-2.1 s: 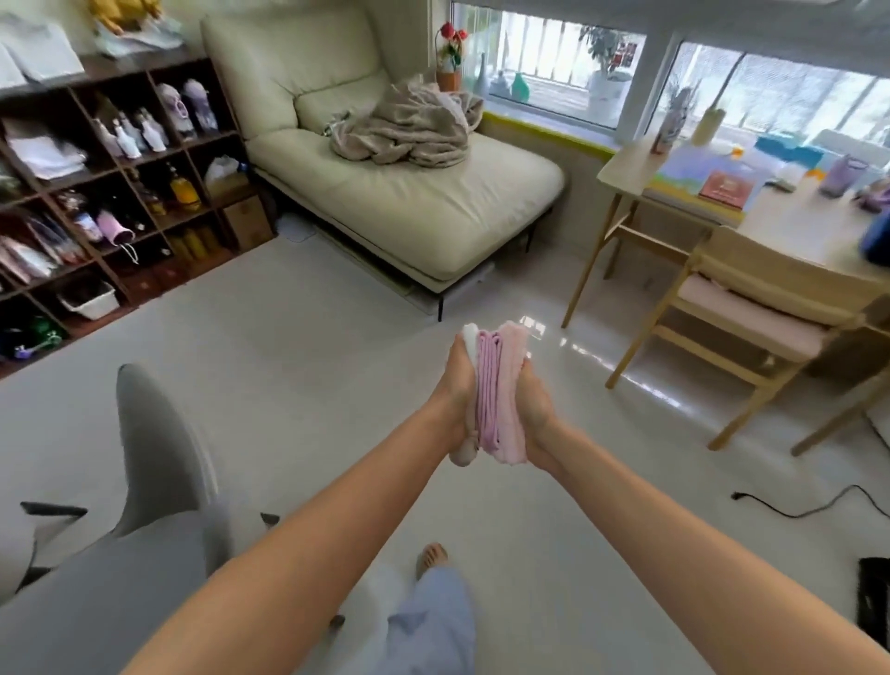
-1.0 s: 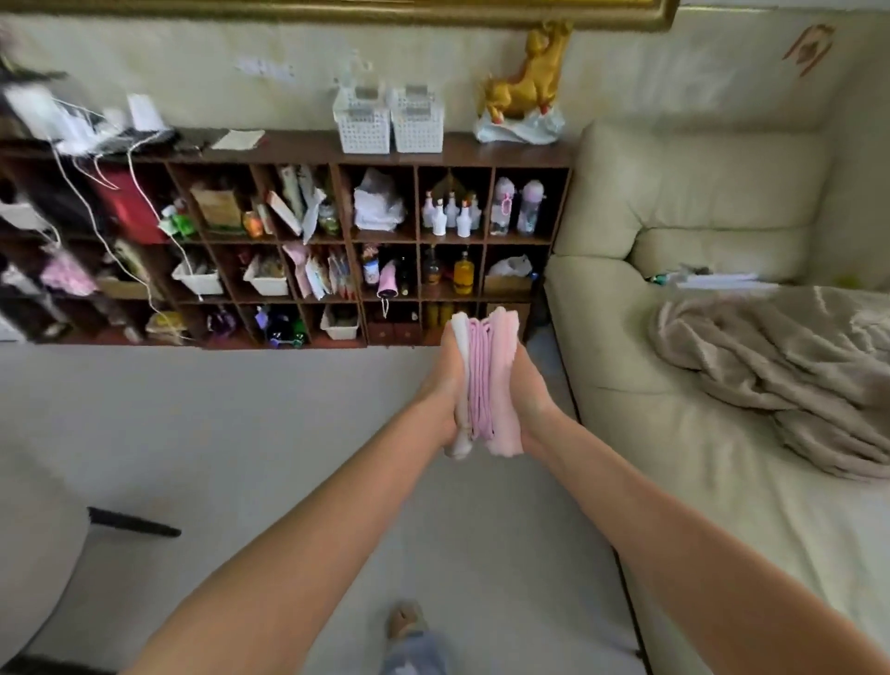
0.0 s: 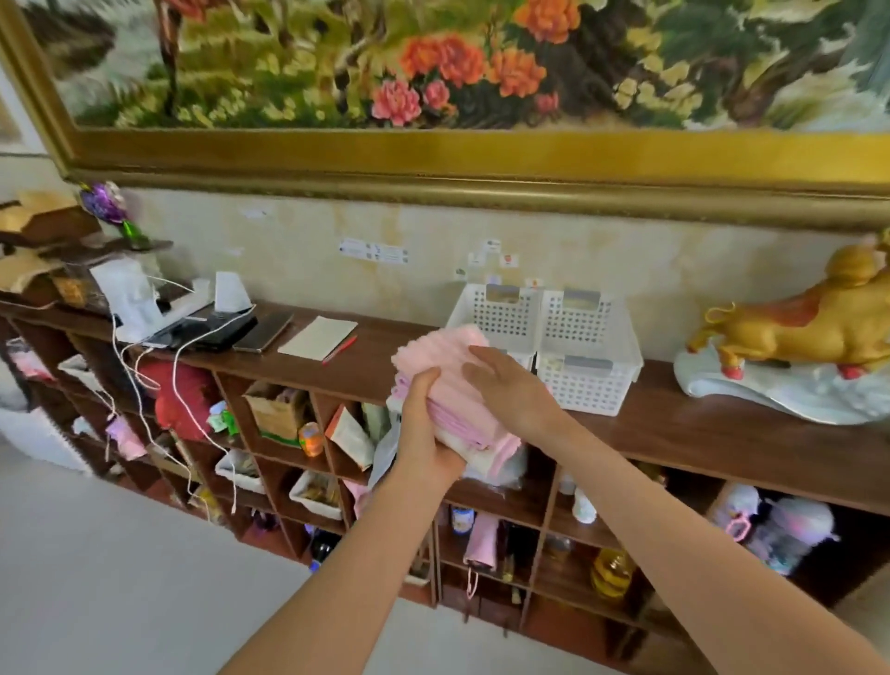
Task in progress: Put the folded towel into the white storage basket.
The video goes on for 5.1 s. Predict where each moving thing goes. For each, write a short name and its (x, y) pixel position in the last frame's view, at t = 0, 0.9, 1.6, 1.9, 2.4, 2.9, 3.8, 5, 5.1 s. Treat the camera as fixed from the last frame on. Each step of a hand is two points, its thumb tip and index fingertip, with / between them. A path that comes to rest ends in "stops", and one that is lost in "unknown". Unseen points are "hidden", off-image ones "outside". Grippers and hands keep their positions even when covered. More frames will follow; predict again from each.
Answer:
stack of pink, lilac and white folded towels: (453, 394) (474, 282) (485, 315) (485, 319) (490, 319) (483, 333) stops
left hand: (448, 371)/(467, 371) (488, 278)/(487, 282) (501, 327)/(501, 326) (500, 334)/(509, 328) (482, 330)/(499, 322) (495, 301)/(494, 306) (106, 414)/(114, 419) outside outside
right hand: (466, 364)/(469, 343) (514, 289)/(513, 298) (532, 310)/(537, 308) (521, 299)/(527, 285) (504, 332)/(509, 326) (497, 299)/(498, 300) (162, 389)/(168, 396) outside outside

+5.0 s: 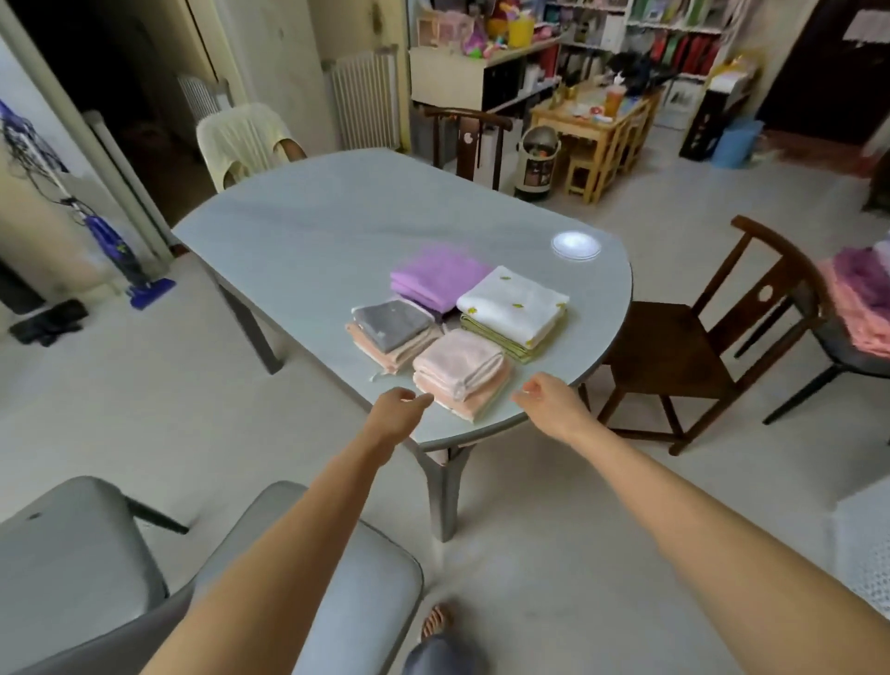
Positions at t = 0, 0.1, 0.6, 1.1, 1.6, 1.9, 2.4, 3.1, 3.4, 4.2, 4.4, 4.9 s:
stack of pale pink and green folded towels: (462, 370) (462, 370) (452, 356) (463, 356) (418, 351) (367, 458) hidden hidden hidden hidden hidden hidden
left hand: (432, 392)/(421, 398) (434, 371)/(426, 384) (439, 329)/(423, 372) (452, 327)/(451, 364) (405, 338)/(394, 357) (359, 457)/(327, 475) unknown
right hand: (513, 389)/(523, 389) (503, 363)/(513, 365) (448, 332)/(471, 336) (459, 345)/(463, 362) (425, 334)/(410, 353) (388, 441)/(347, 457) unknown

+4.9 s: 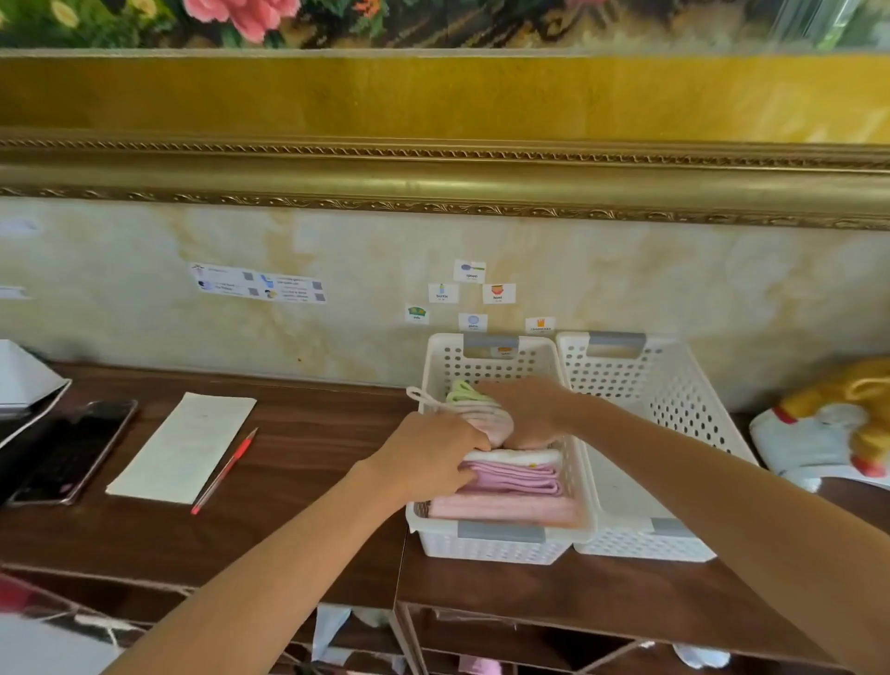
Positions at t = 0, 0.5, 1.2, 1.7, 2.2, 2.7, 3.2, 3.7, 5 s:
stack of pale pink and green folded towels: (480, 415) (489, 426) (501, 428) (508, 425) (545, 444) stops
left hand: (490, 463)/(501, 438) (464, 444)/(482, 393) (486, 436)/(486, 393) (494, 408)/(489, 385) (325, 422)/(326, 409) outside unknown
right hand: (496, 439)/(471, 386) (509, 458)/(486, 390) (514, 432)/(510, 388) (532, 369)/(526, 374) (373, 373)/(386, 398) outside unknown

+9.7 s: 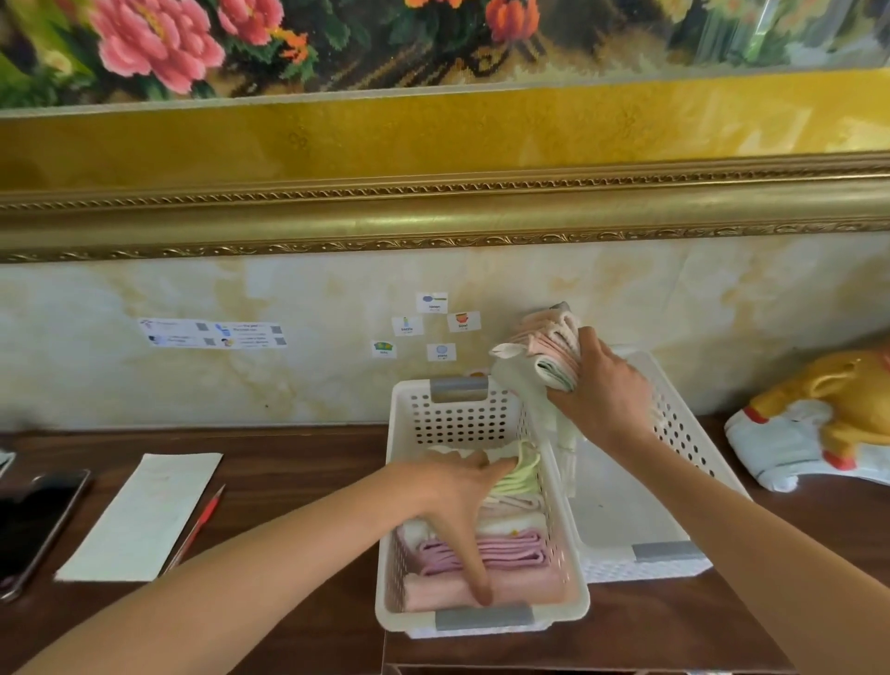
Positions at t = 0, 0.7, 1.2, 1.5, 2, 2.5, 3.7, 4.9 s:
stack of pale pink and green folded towels: (496, 482) (502, 507) (507, 526) (509, 532) (464, 546) (464, 546) (464, 546) (440, 482)
stack of gray, peach and cream folded towels: (540, 356) (516, 344) (449, 434) (451, 446) (447, 470) (444, 459) (458, 499) (448, 421)
white perforated storage basket: (476, 508) (476, 508) (476, 508) (476, 508) (476, 508) (479, 533) (491, 533) (479, 511)
left hand: (491, 596)/(522, 453) (489, 647)/(526, 487) (491, 635)/(525, 488) (496, 642)/(519, 493) (417, 407)/(393, 381) (400, 405)/(404, 401) (392, 423)/(404, 397) (390, 402)/(404, 387)
right hand: (549, 378)/(577, 346) (531, 364)/(547, 326) (485, 465)/(455, 414) (483, 490)/(459, 424) (477, 503)/(462, 450) (459, 483)/(460, 426) (416, 466)/(419, 465) (431, 464)/(419, 394)

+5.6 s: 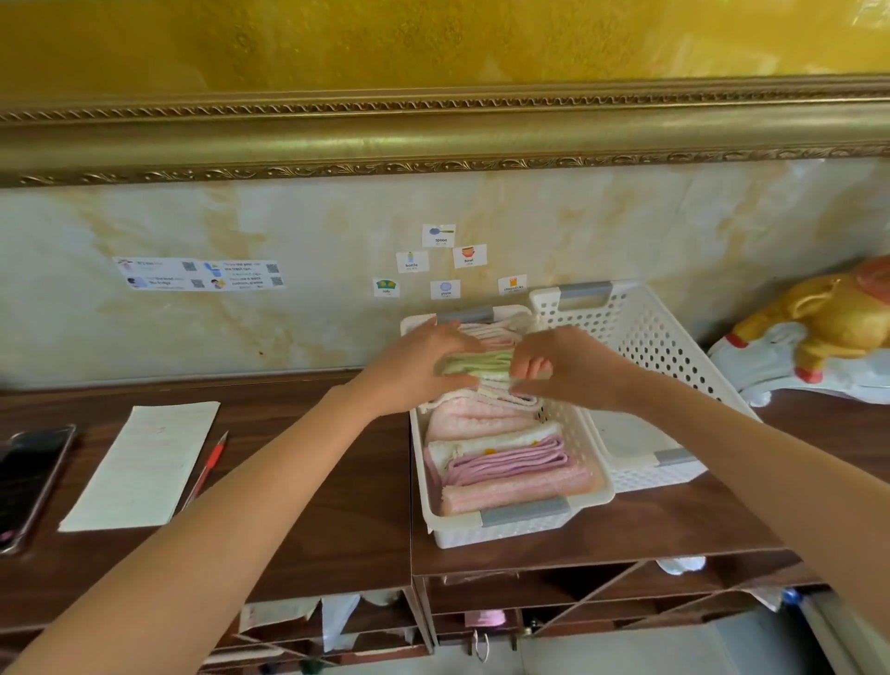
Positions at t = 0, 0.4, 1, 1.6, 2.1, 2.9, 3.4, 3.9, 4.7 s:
stack of pale pink and green folded towels: (480, 390) (483, 408) (485, 403) (488, 396) (488, 396) hidden hidden hidden hidden
left hand: (476, 378)/(484, 348) (482, 384)/(491, 366) (477, 382)/(488, 378) (465, 373)/(450, 335) (455, 351)/(441, 314) unknown
right hand: (512, 387)/(511, 378) (511, 432)/(499, 387) (516, 414)/(500, 395) (489, 372)/(498, 332) (497, 333)/(503, 319) outside unknown

